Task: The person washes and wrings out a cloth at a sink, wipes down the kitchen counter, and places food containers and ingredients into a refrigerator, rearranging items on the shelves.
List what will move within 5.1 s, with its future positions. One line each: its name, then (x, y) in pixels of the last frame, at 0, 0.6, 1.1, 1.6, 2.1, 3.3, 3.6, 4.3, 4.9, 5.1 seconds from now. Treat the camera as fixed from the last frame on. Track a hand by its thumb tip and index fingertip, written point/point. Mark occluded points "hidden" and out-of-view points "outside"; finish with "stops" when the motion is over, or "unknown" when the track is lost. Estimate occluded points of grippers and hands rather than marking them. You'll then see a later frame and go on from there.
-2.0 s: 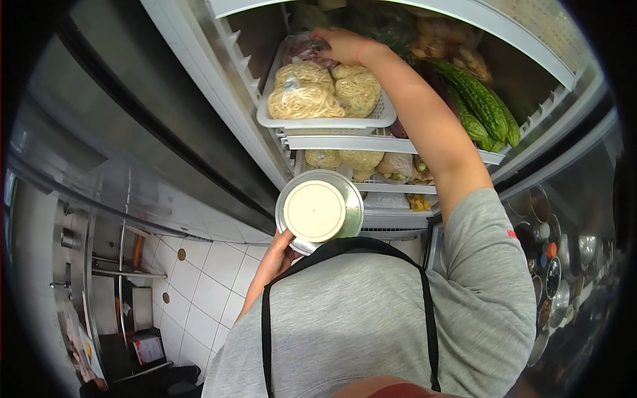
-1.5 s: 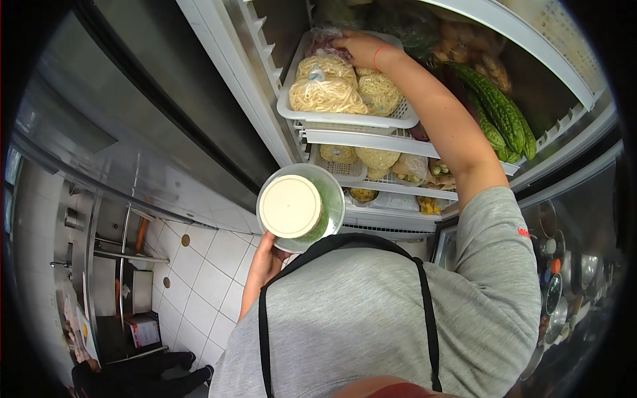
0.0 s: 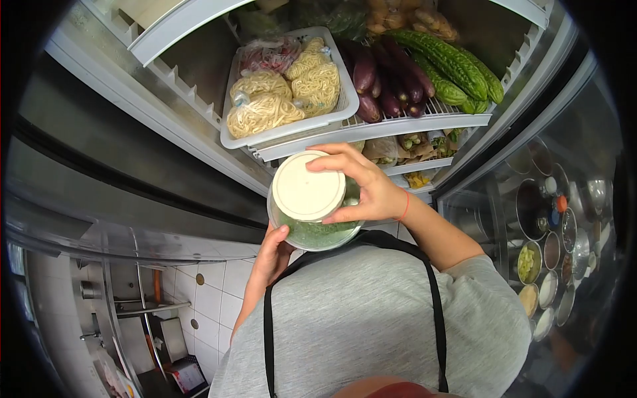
large clear tub of chopped greens: (317, 217) (294, 216) (284, 223) (282, 216) (339, 145) (266, 34) (268, 54) (285, 51) hidden hidden
small tub with cream lid: (309, 187) (272, 196) (260, 208) (261, 192) (329, 83) (495, 75) (487, 79) (520, 115) (478, 81) (411, 38)
plastic bag of red food: (269, 56) (257, 59) (252, 59) (263, 42) (378, 25) (394, 21) (394, 21) (400, 27) (278, 33) (267, 39)
left hand: (285, 226)/(286, 203) (254, 240)/(263, 216) (245, 252)/(250, 226) (232, 238)/(247, 214) (269, 130)/(306, 129) (242, 22)/(244, 29) (251, 32)/(248, 35) (391, 29)/(386, 6) (275, 30)/(258, 17) (268, 59)/(251, 30)
right hand: (329, 223)/(314, 168) (294, 66)/(289, 58) (275, 65)/(272, 67) (274, 33)/(270, 30) (378, 14)/(373, 4) (513, 95)/(514, 77) (506, 97)/(505, 77) (535, 133)/(533, 118) (497, 94)/(494, 78) (432, 44)/(427, 31)

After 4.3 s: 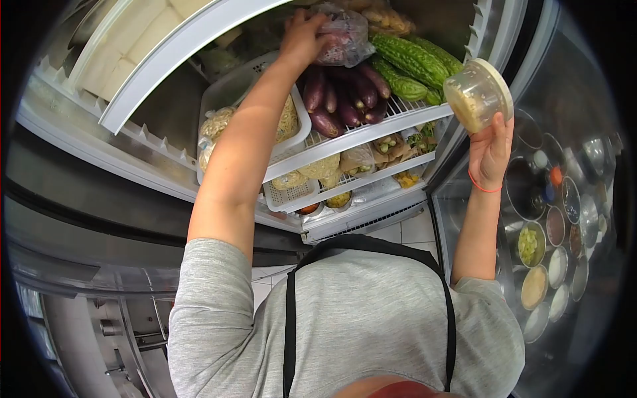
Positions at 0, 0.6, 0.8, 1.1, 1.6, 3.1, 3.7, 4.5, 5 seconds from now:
small tub with cream lid: (478, 96) (422, 71) (341, 48) (261, 28) hidden hidden hidden hidden hidden
plastic bag of red food: (340, 36) (233, 69) (223, 77) (216, 80) stops
thick bitter melon: (411, 58) (411, 58) (411, 58) (411, 58) (411, 58) (411, 58) (386, 48) (400, 56) (415, 60)
left hand: (333, 40)/(324, 17) (225, 69)/(208, 60) (221, 101)/(202, 77) (204, 186)/(178, 155) (153, 252)/(133, 257) (156, 249)/(153, 247) (158, 255)/(156, 252) unknown
right hand: (498, 111)/(494, 94) (444, 80)/(440, 63) (359, 49)/(359, 35) (260, 9)/(270, 3) (207, 16)/(221, 5) (202, 74)/(200, 52) (404, 61)/(410, 38) (344, 75)/(347, 60) (339, 63)/(346, 41)

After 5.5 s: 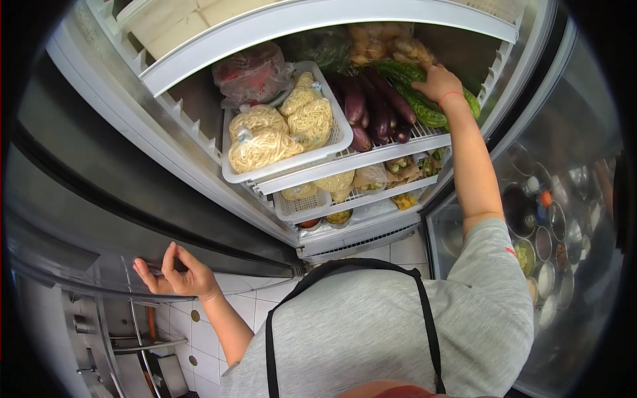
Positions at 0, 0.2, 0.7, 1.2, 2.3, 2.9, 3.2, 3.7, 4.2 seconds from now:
thick bitter melon: (406, 74) (399, 76) (414, 89) (423, 86) (424, 96) (426, 98) (424, 98) (423, 96) (422, 93)
long bitter melon: (468, 99) (468, 99) (468, 99) (468, 99) (462, 91) (455, 90) (452, 94) (463, 98) (511, 126)
pale green bitter melon: (426, 111) (426, 111) (435, 110) (445, 109) (452, 124) stops
left hand: (173, 247)/(170, 244) (173, 246)/(172, 245) (369, 183)/(380, 168) (430, 102)/(451, 86) (421, 109)/(451, 92) (422, 110)/(450, 91) (424, 118)/(451, 94) (425, 118)/(452, 94) (429, 73)/(418, 41)
right hand: (414, 89)/(422, 66) (400, 89)/(415, 70) (430, 126)/(440, 102) (437, 122)/(446, 102) (467, 114)/(479, 96) (457, 119)/(464, 97) (452, 119)/(465, 97) (467, 117)/(480, 102) (519, 160)/(531, 149)

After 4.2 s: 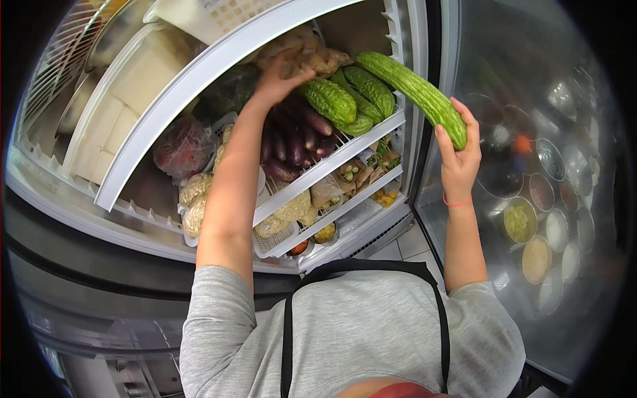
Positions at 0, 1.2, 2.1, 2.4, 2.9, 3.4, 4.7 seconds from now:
thick bitter melon: (328, 99) (328, 99) (374, 89) (340, 78) (318, 99) (326, 98) (324, 95)
long bitter melon: (416, 92) (424, 127) (462, 146) (425, 128) (359, 85) (342, 78) (351, 78)
bag of ginger: (318, 61) (248, 94) (251, 100) (251, 100) (251, 100) (251, 100) (259, 74)
left hand: (315, 81)/(299, 52) (288, 92)/(313, 66) (348, 86)/(376, 72) (311, 74)/(340, 49) (309, 99)/(318, 74) (328, 97)/(337, 89) (243, 73)/(234, 72)
right hand: (440, 127)/(454, 105) (456, 163)/(469, 139) (486, 191)/(503, 166) (462, 177)/(480, 146) (368, 107)/(375, 77) (361, 87)/(364, 75) (416, 205)/(416, 205)

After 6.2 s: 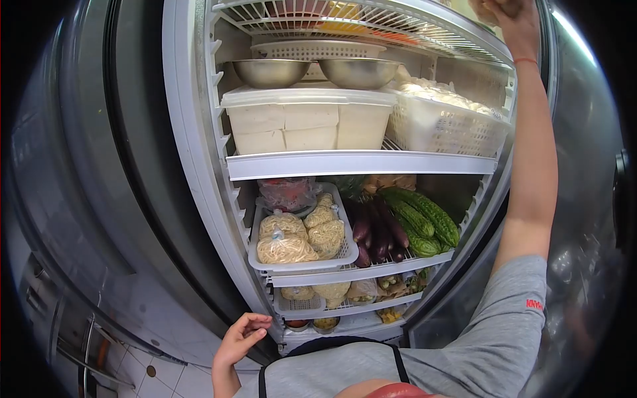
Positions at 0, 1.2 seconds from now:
bag of ginger: (490, 10) (462, 11)
left hand: (267, 332)/(267, 319) (295, 334)/(292, 323)
right hand: (487, 1)/outside outside

